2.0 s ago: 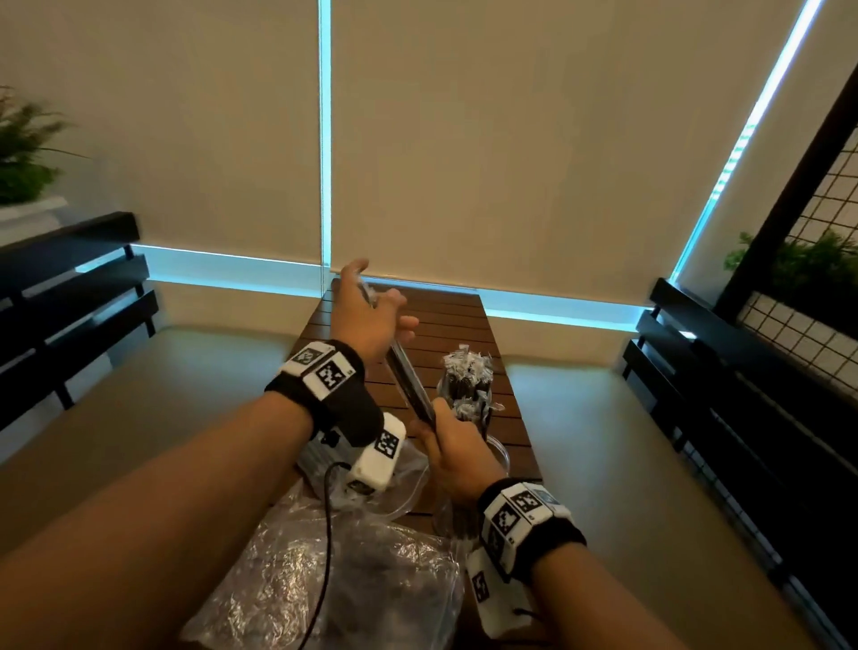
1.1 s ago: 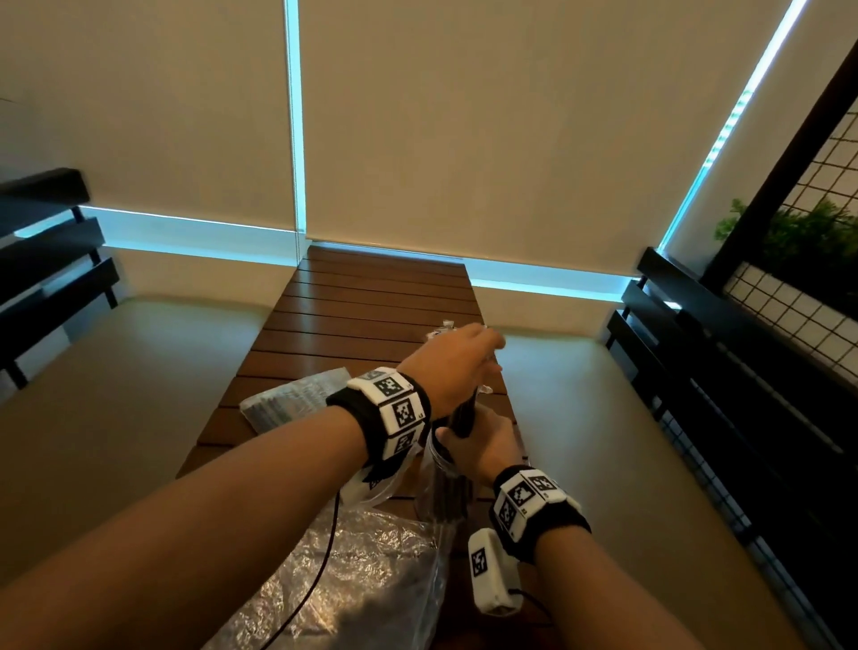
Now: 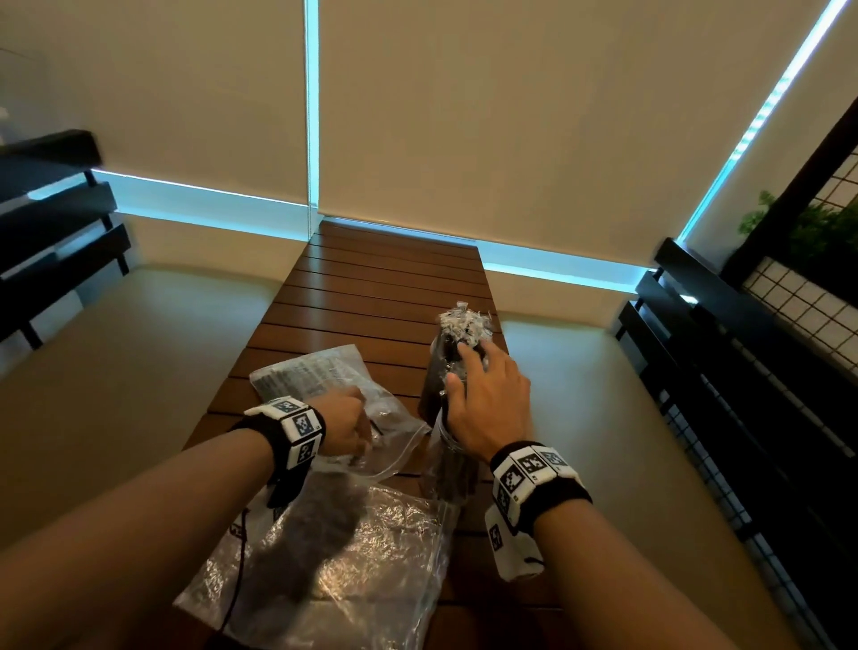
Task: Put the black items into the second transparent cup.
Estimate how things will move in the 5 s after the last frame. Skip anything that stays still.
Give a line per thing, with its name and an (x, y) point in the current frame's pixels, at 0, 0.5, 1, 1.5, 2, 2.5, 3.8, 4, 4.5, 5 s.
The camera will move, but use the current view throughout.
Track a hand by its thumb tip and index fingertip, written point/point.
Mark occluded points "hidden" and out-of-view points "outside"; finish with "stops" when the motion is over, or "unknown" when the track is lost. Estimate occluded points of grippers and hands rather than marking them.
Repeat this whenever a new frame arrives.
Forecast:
bunch of wrapped black straws: hidden hidden hidden (364, 402) (444, 331) (405, 292) (503, 369) (479, 405) hidden hidden
clear zip bag of black straws: (338, 399) (330, 401) (309, 396) (337, 405) (352, 437) (332, 433) (332, 433) (332, 433) (332, 433) (333, 417)
left hand: (368, 444)/(366, 443) (334, 403)/(364, 384) (331, 393)/(367, 382) (348, 396)/(364, 386) (390, 393)/(399, 392) (458, 288)/(435, 327) (443, 440)/(451, 434) (440, 437)/(442, 441) (440, 441)/(438, 446) (405, 419)/(392, 389)
right hand: (450, 375)/(459, 351) (353, 422)/(352, 411) (348, 433)/(354, 427) (384, 415)/(387, 415) (473, 353)/(491, 373) (408, 397)/(413, 382) (503, 318)/(514, 349) (466, 380)/(480, 386) (451, 377)/(452, 357) (439, 375)/(447, 357)

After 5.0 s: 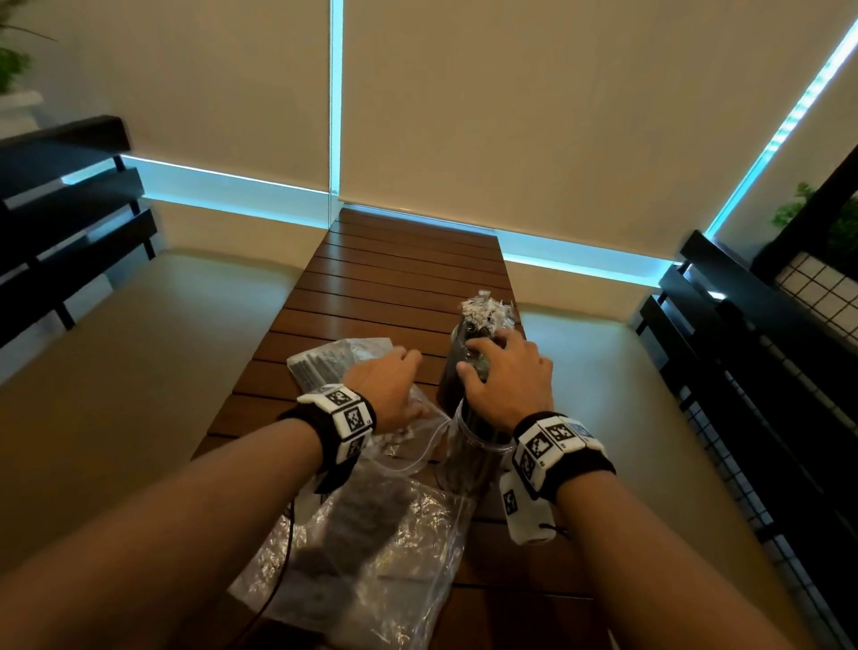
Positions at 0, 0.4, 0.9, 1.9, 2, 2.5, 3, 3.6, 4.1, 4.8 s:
bunch of wrapped black straws: hidden hidden hidden (384, 381) (398, 385) (422, 332) (391, 277) (459, 283) (463, 291) (500, 263)
clear zip bag of black straws: (369, 395) (349, 392) (291, 370) (355, 391) (359, 404) (364, 442) (391, 432) stops
left hand: (427, 405)/(415, 374) (367, 379)/(373, 382) (353, 374)/(364, 371) (367, 360)/(365, 359) (366, 360)/(361, 364) (392, 372)/(390, 370) (432, 233)/(415, 261) (471, 292)/(469, 309) (404, 306)/(401, 312) (360, 271)/(384, 290)
right hand: (462, 362)/(469, 344) (390, 404)/(401, 413) (360, 397)/(357, 399) (406, 412)/(412, 408) (429, 415)/(435, 420) (458, 366)/(468, 373) (392, 368)/(407, 347) (466, 206)/(480, 260) (562, 219)/(563, 273) (546, 211)/(539, 239)

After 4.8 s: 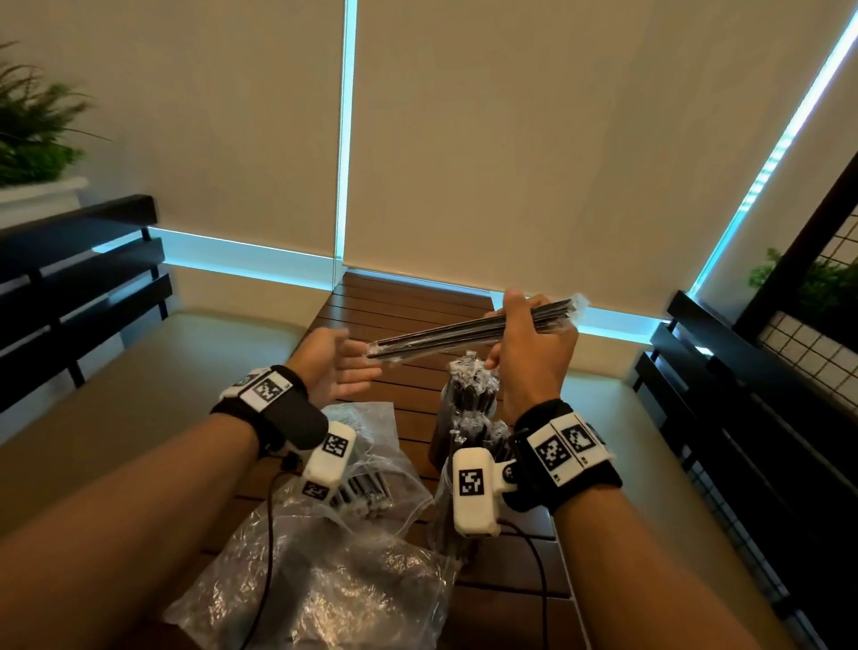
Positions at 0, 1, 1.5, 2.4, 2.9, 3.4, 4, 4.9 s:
bunch of wrapped black straws: (472, 331) (511, 422) (485, 456) hidden hidden hidden hidden hidden
bunch of wrapped black straws: hidden hidden hidden hidden hidden (351, 457) (391, 429) (408, 336)
clear zip bag of black straws: (365, 466) (365, 466) (365, 466) (369, 449) (341, 427) (320, 417) (337, 449) (345, 496)
left hand: (353, 336)/(374, 353) (440, 485)/(450, 485) (451, 485)/(449, 492) (378, 477)/(385, 432) (364, 422)/(377, 422) (343, 421)/(360, 423) (360, 408)/(366, 400) (445, 327)/(428, 357)
right hand: (508, 288)/(505, 311) (536, 381)/(537, 395) (473, 411)/(519, 389) (421, 405)/(430, 421) (363, 461)/(361, 453) (355, 480)/(354, 480) (403, 440)/(429, 457) (395, 425)/(402, 420)

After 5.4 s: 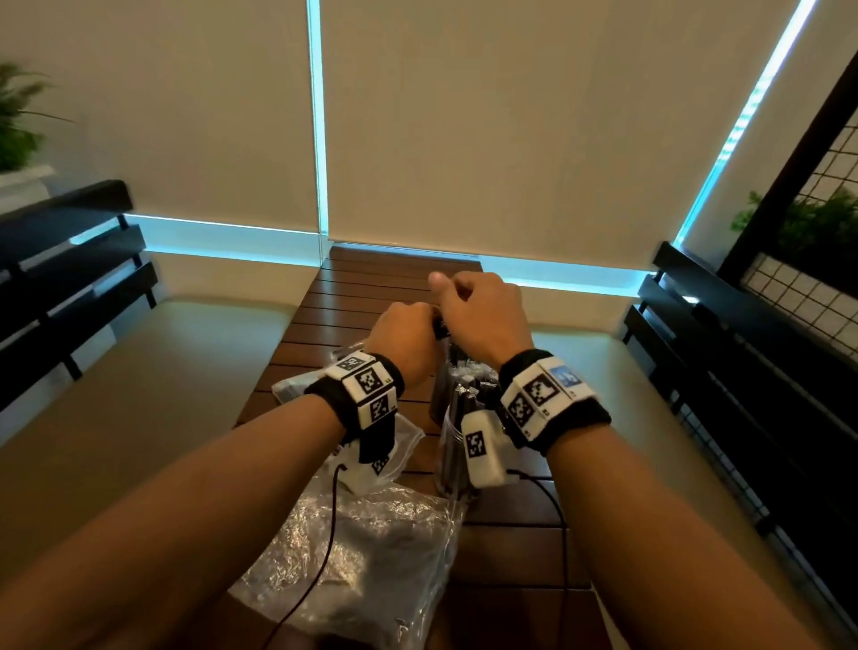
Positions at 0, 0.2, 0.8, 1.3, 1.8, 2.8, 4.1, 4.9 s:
bunch of wrapped black straws: (440, 323) (441, 334) (450, 313) (524, 320) (499, 387) hidden hidden hidden
clear zip bag of black straws: (362, 429) (362, 429) (362, 429) (362, 429) (362, 429) (337, 402) (304, 369) (338, 375)
left hand: (438, 330)/(440, 342) (455, 351)/(438, 343) (397, 297)/(406, 307) (448, 413)/(448, 411) (446, 429)/(449, 435) (399, 427)/(382, 379) (350, 354)/(364, 353) (355, 355)/(364, 357)
right hand: (434, 270)/(445, 309) (443, 289)/(456, 322) (479, 273)/(500, 282) (543, 275)/(552, 289) (496, 350)/(507, 321) (445, 389)/(452, 357) (359, 424)/(366, 422) (371, 411)/(373, 410)

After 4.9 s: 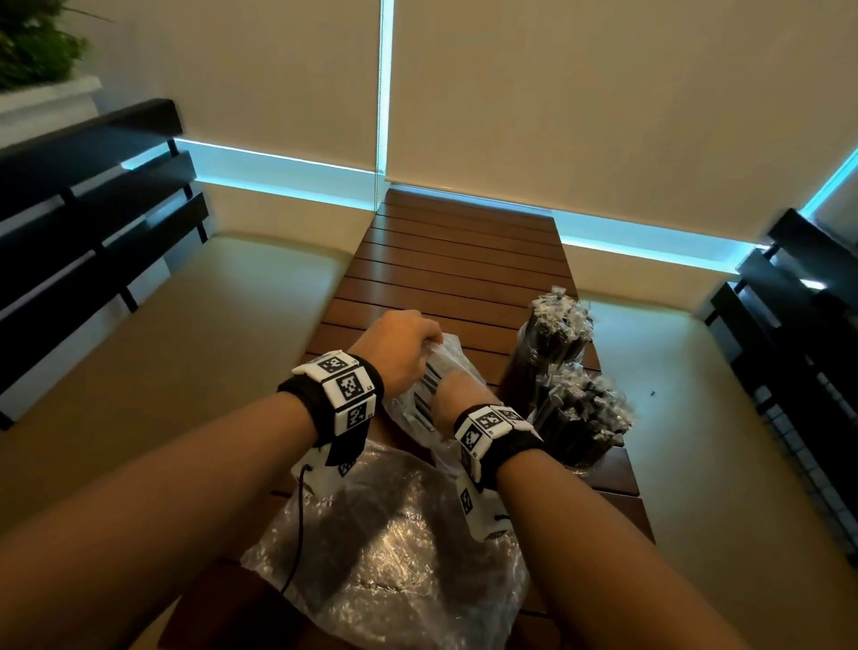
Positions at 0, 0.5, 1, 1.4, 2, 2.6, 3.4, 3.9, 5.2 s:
bunch of wrapped black straws: (429, 382) (502, 365) (526, 264) (527, 255) (558, 327) (610, 290) (675, 331) (683, 341) hidden
clear zip bag of black straws: (429, 389) (435, 400) (480, 517) stops
transparent cup of black straws: (563, 449) (563, 449) (563, 449) (563, 449) (563, 449) (563, 449) (563, 449) (563, 449) (490, 435)
left hand: (431, 339)/(440, 340) (415, 347)/(416, 342) (579, 319)/(574, 304) (569, 258)/(537, 296) (557, 336)/(555, 333) (550, 346)/(540, 347) (523, 309)/(550, 351) (551, 409)/(528, 409) (478, 376)/(468, 385)
right hand: (439, 401)/(441, 399) (524, 379)/(558, 388) (525, 341)/(538, 309) (512, 362)/(517, 366) (579, 258)/(589, 313) (593, 248)/(593, 286) (655, 273)/(647, 334) (690, 292)/(690, 340) (502, 337)/(499, 335)

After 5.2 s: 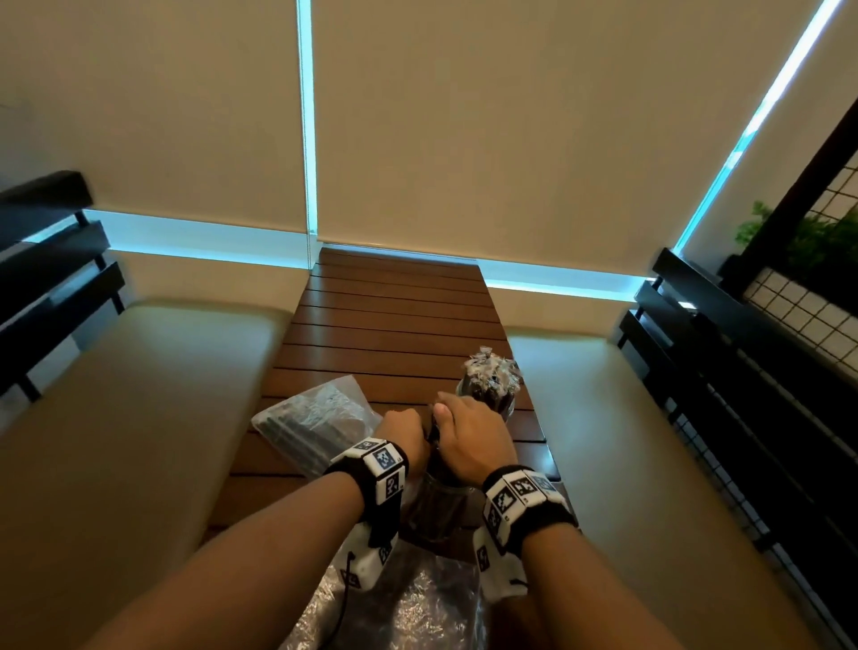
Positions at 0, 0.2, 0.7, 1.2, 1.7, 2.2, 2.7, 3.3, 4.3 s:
bunch of wrapped black straws: hidden hidden hidden hidden hidden hidden (355, 454) (425, 423) (413, 387)
clear zip bag of black straws: (326, 426) (326, 426) (326, 426) (328, 430) (360, 449) (362, 452) (347, 437) (311, 446) (307, 452)
left hand: (422, 441)/(414, 452) (415, 429)/(416, 442) (403, 523)/(397, 508) (330, 422)/(351, 394) (330, 434)/(371, 407) (340, 441)/(374, 403) (343, 449)/(369, 404) (356, 446)/(367, 426) (403, 422)/(390, 449)
right hand: (439, 406)/(437, 400) (459, 395)/(460, 388) (434, 414)/(429, 418) (379, 422)/(373, 430) (335, 494)/(365, 456) (351, 491)/(361, 491) (355, 480)/(365, 463) (449, 436)/(459, 457) (376, 379)/(390, 362)

